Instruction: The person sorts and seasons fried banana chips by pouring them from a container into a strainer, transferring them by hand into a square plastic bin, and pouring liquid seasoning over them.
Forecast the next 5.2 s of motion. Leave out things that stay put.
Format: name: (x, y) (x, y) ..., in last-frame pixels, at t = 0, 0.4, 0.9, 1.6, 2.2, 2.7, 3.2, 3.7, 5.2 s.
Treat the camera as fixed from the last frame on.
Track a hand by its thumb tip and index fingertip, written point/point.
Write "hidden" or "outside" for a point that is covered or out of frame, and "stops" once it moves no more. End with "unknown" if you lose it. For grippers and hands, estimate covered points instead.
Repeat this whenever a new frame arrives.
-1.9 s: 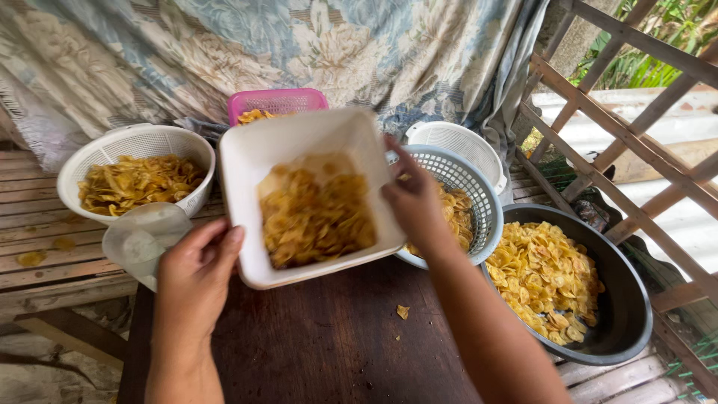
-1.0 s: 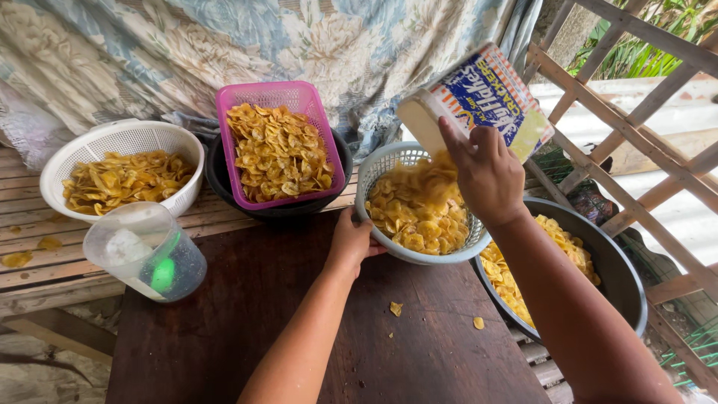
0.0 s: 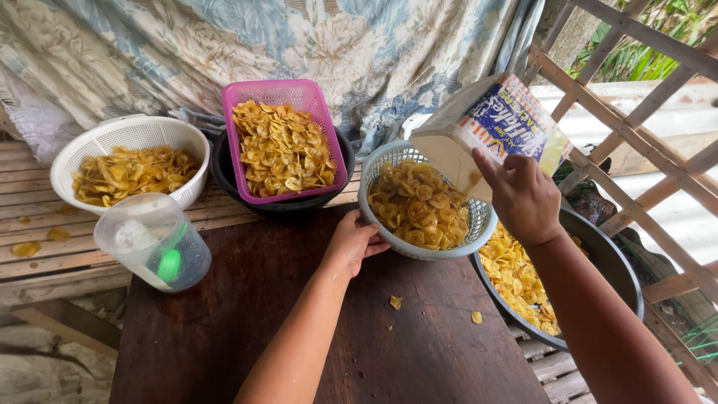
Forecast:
white square plastic cracker tub: (490, 137) (499, 131) (502, 137) (503, 137) (324, 194) (284, 255) (287, 256) (289, 257) (295, 255)
left hand: (375, 223)/(376, 213) (376, 225)/(374, 214) (374, 227)/(372, 216) (375, 224)/(374, 216) (269, 226)/(261, 211) (232, 279)/(228, 270) (233, 277)/(230, 271) (235, 276)/(233, 270) (242, 269)/(241, 263)
right hand: (502, 173)/(475, 154) (504, 175)/(482, 155) (521, 180)/(498, 160) (529, 183)/(510, 155) (395, 203)/(413, 144) (544, 224)/(572, 219) (512, 251)/(545, 247) (498, 243)/(535, 243) (550, 256)/(555, 253)

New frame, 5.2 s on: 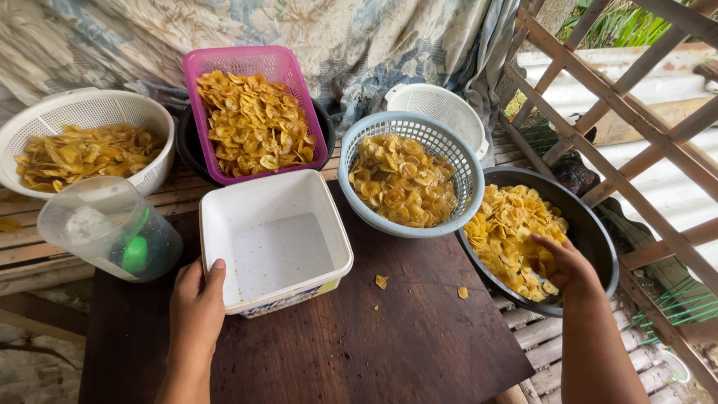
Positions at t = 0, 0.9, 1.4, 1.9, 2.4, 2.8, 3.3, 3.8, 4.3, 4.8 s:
clear plastic pitcher: (110, 229) (110, 229) (110, 229) (110, 229) (110, 229) (110, 229) (110, 229) (110, 229) (110, 229) (137, 226)
handful of banana chips: (541, 254) (266, 259) (276, 252) (276, 252) (276, 252) (276, 252) (276, 252) (276, 252) hidden hidden
handful of banana chips: hidden hidden hidden hidden hidden hidden (525, 259) (500, 174) (282, 242) hidden
left hand: (218, 259)/(218, 252) (224, 274)/(201, 249) (219, 273)/(199, 248) (217, 274)/(200, 250) (218, 273)/(202, 249) (219, 273)/(203, 248) (217, 273)/(201, 248) (228, 272)/(209, 248) (70, 257)/(31, 238) (86, 225)/(79, 228)
right hand: (536, 236)/(540, 233) (266, 245)/(256, 211) (511, 224)/(530, 229) (475, 253)/(496, 238) (483, 267)/(496, 242) (483, 268)/(491, 249) (518, 248)/(516, 249) (495, 171)/(486, 159) (285, 236)/(286, 215) (173, 218)/(161, 207)

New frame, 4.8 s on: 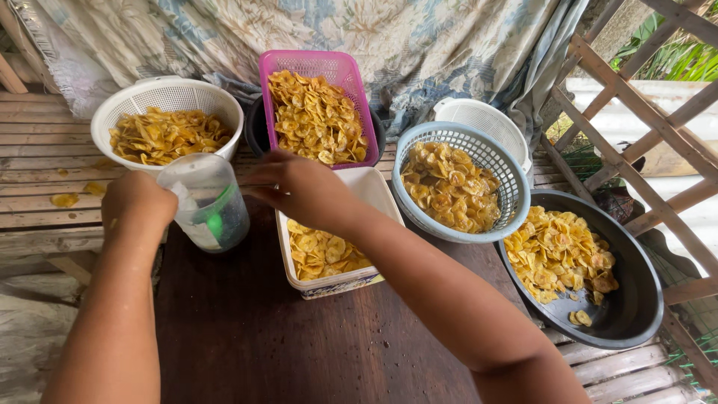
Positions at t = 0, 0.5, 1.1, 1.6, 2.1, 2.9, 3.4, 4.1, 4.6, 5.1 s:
white square plastic cracker tub: (339, 233) (339, 233) (339, 233) (339, 233) (339, 233) (339, 233) (333, 231) (330, 203) (334, 202) (337, 202)
clear plastic pitcher: (205, 202) (252, 190) (246, 177) (258, 174) (264, 172) (198, 190) (190, 200) stops
green plastic scoop: (215, 220) (255, 211) (354, 198) (374, 213) (373, 215) (228, 214) (205, 221) (210, 224) stops
left hand: (167, 196)/(160, 198) (228, 193)/(220, 190) (296, 171)/(288, 146) (320, 178)/(314, 154) (322, 186)/(318, 160) (142, 178)/(140, 176) (140, 157)/(121, 160) (264, 216)/(269, 206) (269, 236)/(268, 218) (272, 241)/(273, 220)
right hand: (254, 195)/(245, 185) (271, 211)/(272, 212) (387, 209)/(382, 198) (393, 219)/(386, 208) (393, 225)/(386, 210) (378, 207)/(390, 187) (389, 233)/(392, 200) (393, 223)/(396, 183) (395, 232)/(398, 192) (398, 233)/(402, 194)

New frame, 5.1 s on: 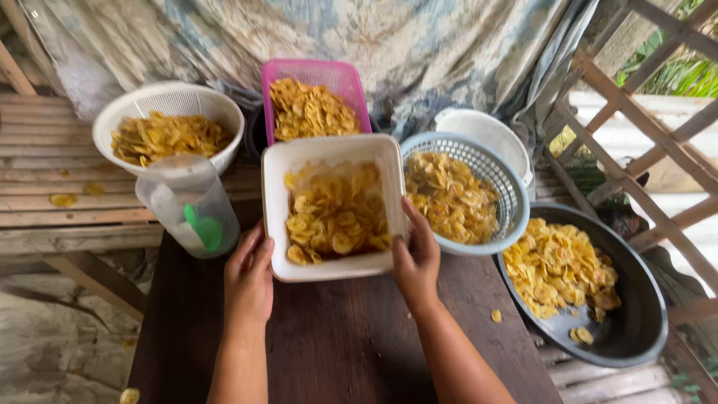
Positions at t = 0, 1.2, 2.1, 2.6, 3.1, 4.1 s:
white square plastic cracker tub: (334, 208) (334, 209) (333, 218) (329, 207) (332, 219) (332, 222)

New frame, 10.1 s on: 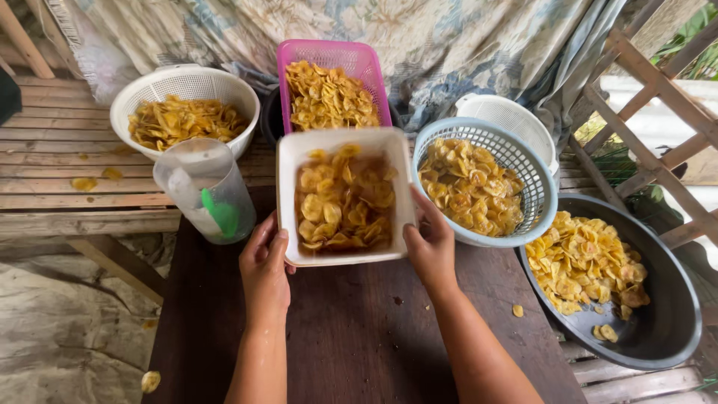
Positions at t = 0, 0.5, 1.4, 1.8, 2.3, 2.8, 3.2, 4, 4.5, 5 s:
white square plastic cracker tub: (346, 196) (351, 193) (344, 214) (345, 194) (344, 201) (342, 205) (341, 204) (343, 208) (349, 197) (349, 192)

